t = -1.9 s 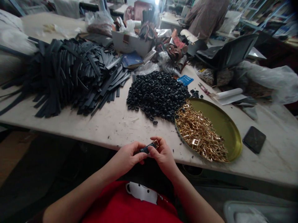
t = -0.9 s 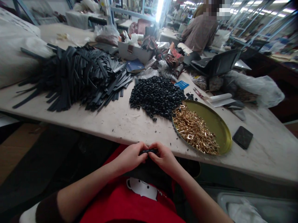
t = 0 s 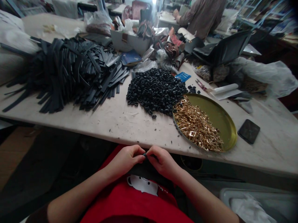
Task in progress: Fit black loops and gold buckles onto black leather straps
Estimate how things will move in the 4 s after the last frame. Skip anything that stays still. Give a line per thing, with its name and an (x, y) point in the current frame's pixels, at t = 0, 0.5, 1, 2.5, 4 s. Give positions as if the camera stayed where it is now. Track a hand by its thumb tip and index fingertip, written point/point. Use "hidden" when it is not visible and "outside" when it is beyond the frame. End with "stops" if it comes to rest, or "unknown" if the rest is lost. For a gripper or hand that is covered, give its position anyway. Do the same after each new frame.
black leather strap with gold buckle: (144, 155) (145, 155) (136, 135) (127, 128) (127, 128)
black leather strap: hidden hidden hidden (129, 168) (150, 128)
left hand: (144, 157)/(145, 157) (144, 157)/(142, 165) (138, 138)/(139, 144) (144, 149)/(146, 146) (148, 130)/(148, 135)
right hand: (149, 157)/(147, 159) (149, 155)/(143, 150) (142, 137)/(138, 132) (151, 125)/(149, 123) (181, 117)/(179, 119)

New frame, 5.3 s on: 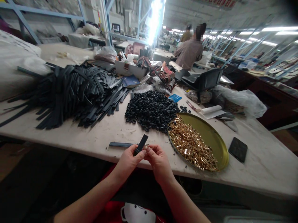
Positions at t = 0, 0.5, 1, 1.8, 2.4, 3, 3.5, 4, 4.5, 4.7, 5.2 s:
black leather strap: (140, 147) (142, 151) (145, 162) (144, 157) (144, 160) (144, 168) (149, 164) (147, 146) (141, 142) (143, 145) (143, 161)
gold buckle: (146, 147) (145, 155) (144, 164) (142, 160) (141, 162) (140, 171) (144, 165) (144, 155) (144, 146) stops
small black loop: hidden hidden hidden hidden hidden hidden hidden hidden (155, 130) (151, 142) (147, 161)
left hand: (147, 150)/(146, 151) (146, 156)/(146, 160) (144, 167)/(145, 172) (144, 160)/(142, 166) (144, 163)/(141, 170) (143, 171)/(140, 180) (148, 168)/(140, 175) (145, 148)/(148, 149) (142, 143)/(143, 147) (144, 146)/(145, 149) (147, 161)/(146, 167)
right hand: (148, 148)/(149, 148) (146, 162)/(146, 156) (149, 161)/(150, 161) (146, 156)/(147, 158) (147, 158)/(148, 160) (148, 167)/(148, 169) (145, 165)/(150, 165) (147, 145)/(146, 148) (154, 133)/(156, 134) (152, 144)/(155, 145) (149, 158)/(146, 156)

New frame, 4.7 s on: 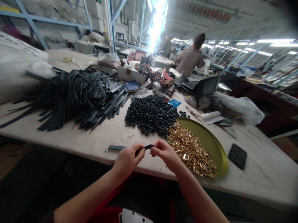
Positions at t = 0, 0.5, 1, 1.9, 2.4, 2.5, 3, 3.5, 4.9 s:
black leather strap: (142, 149) (141, 169) (140, 160) (143, 156) (142, 174) (141, 180) (140, 190) (138, 168) hidden
gold buckle: (143, 151) (142, 152) (141, 153) (152, 154) hidden hidden hidden hidden hidden
small black loop: (150, 146) (145, 165) (145, 159) (144, 160) hidden hidden hidden hidden hidden
black smartphone: (237, 156) (237, 156) (237, 156) (237, 156) (237, 156) (237, 156) (237, 156) (237, 156) (239, 148)
left hand: (144, 150)/(144, 153) (145, 165)/(145, 171) (141, 160)/(141, 156) (145, 162)/(144, 161) (145, 176)/(146, 173) (144, 182)/(146, 177) (143, 188)/(141, 196) (140, 166)/(135, 178) unknown
right hand: (151, 148)/(155, 149) (147, 162)/(145, 160) (153, 153)/(143, 157) (147, 155)/(150, 153) (144, 171)/(145, 170) (144, 177)/(143, 176) (143, 184)/(141, 184) (141, 167)/(138, 164) (239, 148)/(248, 151)

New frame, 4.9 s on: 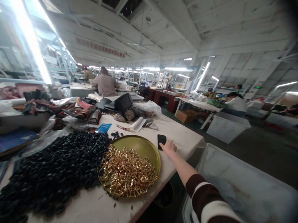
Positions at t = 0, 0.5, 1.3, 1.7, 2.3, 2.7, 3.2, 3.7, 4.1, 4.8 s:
black smartphone: (162, 142) (145, 153) (66, 207) (80, 184) (84, 183) (82, 188) stops

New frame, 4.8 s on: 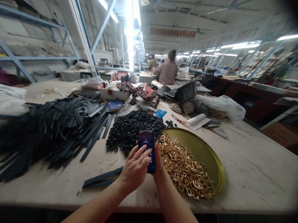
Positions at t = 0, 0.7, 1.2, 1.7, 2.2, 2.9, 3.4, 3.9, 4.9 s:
left hand: (145, 162)/(152, 163) (141, 167)/(146, 168) (139, 162)/(145, 162) (133, 165)/(140, 165) (133, 166)/(141, 166) (131, 160)/(137, 161) (129, 161)/(135, 161) stops

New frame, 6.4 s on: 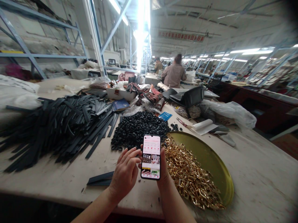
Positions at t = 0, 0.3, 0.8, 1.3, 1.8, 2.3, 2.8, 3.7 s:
left hand: (134, 164)/(141, 164) (134, 164)/(141, 163) (134, 164)/(141, 164) (134, 164)/(141, 164) (134, 163)/(141, 163) (134, 164)/(141, 164) (136, 154)/(143, 155) (141, 155)/(153, 145)

